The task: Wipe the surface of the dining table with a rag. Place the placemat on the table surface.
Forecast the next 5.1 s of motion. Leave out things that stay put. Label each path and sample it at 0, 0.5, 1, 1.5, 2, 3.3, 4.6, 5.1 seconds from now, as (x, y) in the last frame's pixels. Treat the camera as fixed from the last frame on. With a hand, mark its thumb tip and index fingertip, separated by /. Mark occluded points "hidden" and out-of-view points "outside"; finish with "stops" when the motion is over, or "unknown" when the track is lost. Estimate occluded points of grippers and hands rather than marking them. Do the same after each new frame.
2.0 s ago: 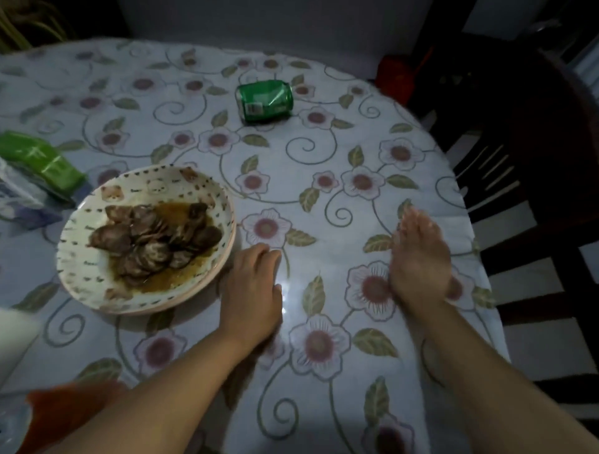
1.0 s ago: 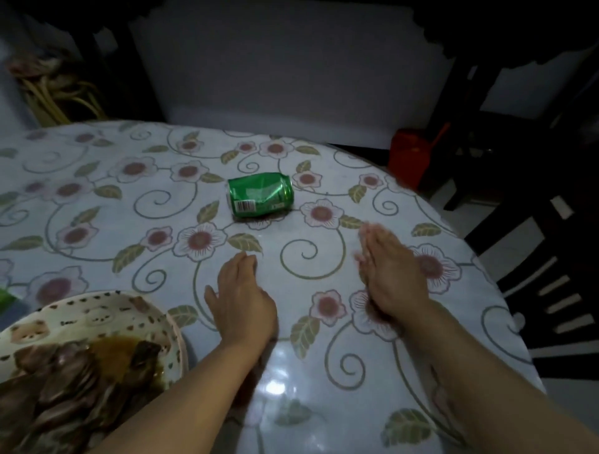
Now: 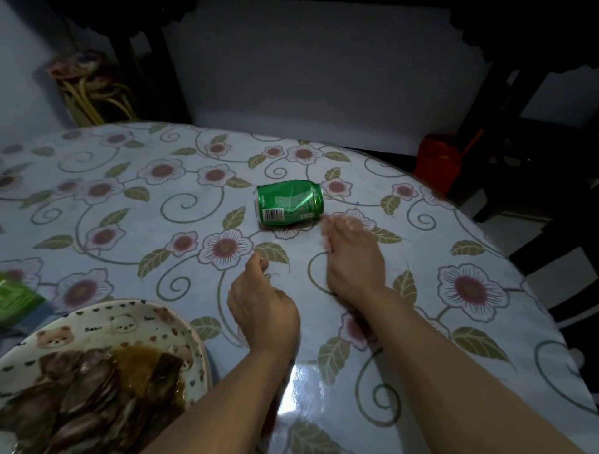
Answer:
pink and white zigzag rag: (339, 227) (425, 260) (479, 399) outside hidden hidden hidden hidden
left hand: (262, 292)/(256, 256) (276, 306)/(271, 268) (328, 415)/(328, 359) outside unknown
right hand: (333, 246)/(329, 213) (417, 282)/(424, 242) outside/(479, 385) outside unknown

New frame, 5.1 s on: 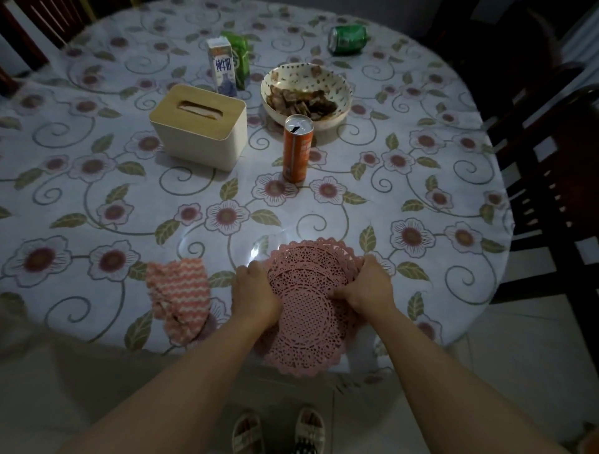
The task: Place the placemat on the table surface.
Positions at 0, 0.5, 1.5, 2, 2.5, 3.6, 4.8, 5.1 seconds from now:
round pink lace placemat: (307, 309) (331, 276) (411, 105) (422, 95) (440, 72) (400, 83) stops
round pink lace placemat: hidden hidden hidden hidden (370, 84) (376, 80) (427, 142) (423, 170)
left hand: (269, 298)/(258, 271) (306, 241)/(290, 234) (364, 25)/(386, 35) (384, 49)/(372, 52) (365, 52)/(348, 53) (369, 49)/(348, 55) (416, 91)/(418, 103) (383, 109)/(388, 109)
right hand: (322, 292)/(355, 269) (374, 253)/(371, 222) (461, 73)/(487, 38) (483, 56)/(483, 65) (481, 64)/(474, 55) (416, 56)/(412, 72) (481, 101)/(498, 105) (483, 137)/(489, 146)

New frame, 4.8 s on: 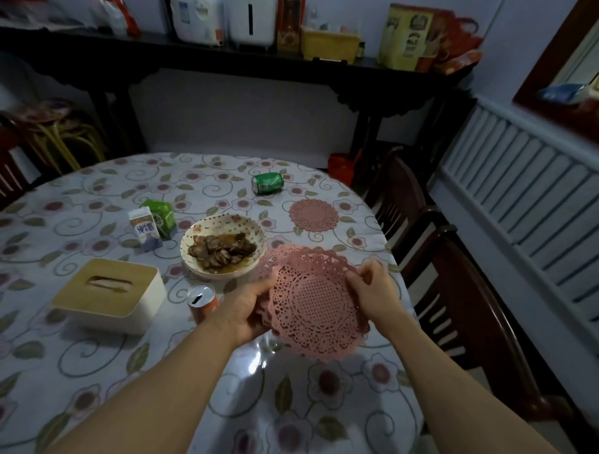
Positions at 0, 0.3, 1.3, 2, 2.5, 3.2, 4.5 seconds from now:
round pink lace placemat: (314, 303) (324, 318) (330, 329) (316, 330) stops
round pink lace placemat: hidden (268, 300) (253, 306) (258, 303) (219, 291) outside (4, 342)
left hand: (284, 279)/(289, 286) (266, 287)/(272, 284) (244, 289)/(240, 292) (242, 288)/(245, 295) (133, 292)/(157, 287) outside outside
right hand: (345, 272)/(356, 278) (361, 291)/(368, 300) (359, 343)/(357, 345) (320, 316)/(339, 305) (247, 301)/(250, 293) outside outside

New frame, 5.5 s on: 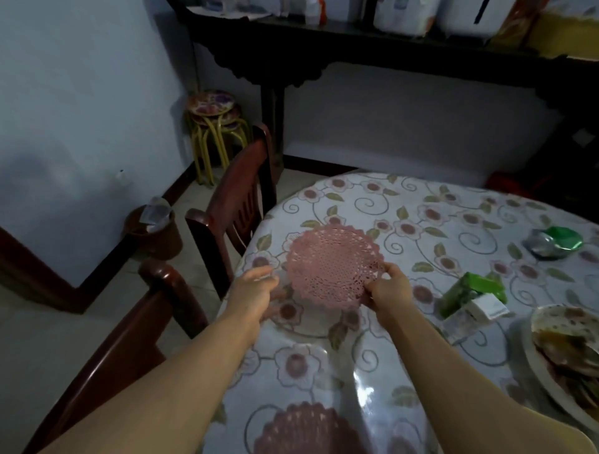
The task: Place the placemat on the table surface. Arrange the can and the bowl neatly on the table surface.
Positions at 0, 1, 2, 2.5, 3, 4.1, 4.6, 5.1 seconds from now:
round pink lace placemat: (334, 266) (332, 252) stops
left hand: (275, 274)/(275, 263) (283, 289)/(286, 279) outside unknown
right hand: (368, 283)/(368, 265) (341, 275)/(365, 260) outside unknown

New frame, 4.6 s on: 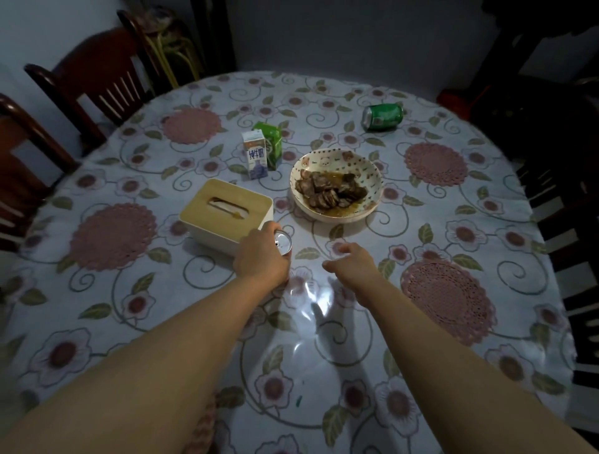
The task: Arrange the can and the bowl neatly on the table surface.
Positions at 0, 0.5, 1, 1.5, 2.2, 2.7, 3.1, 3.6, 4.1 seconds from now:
slim orange can: (280, 253) (279, 278) (279, 278) (279, 278) (279, 278) (279, 278) (279, 278) (279, 278) (276, 262)
dented green can: (383, 117) (383, 117) (383, 117) (383, 117) (381, 122) (398, 131) (390, 162) (343, 231) (307, 288)
left hand: (285, 253)/(280, 227) (305, 234)/(282, 199) (373, 183)/(355, 161) (392, 131)/(379, 116) (376, 134)/(365, 121) (380, 132)/(372, 120) (371, 155)/(378, 122) (328, 257)/(322, 213) (257, 279)/(258, 266)
right hand: (323, 261)/(338, 245) (327, 246)/(344, 231) (389, 188)/(403, 177) (395, 137)/(408, 124) (392, 127)/(394, 105) (399, 141)/(410, 120) (398, 162)/(406, 140) (339, 253)/(357, 196) (312, 298)/(312, 260)

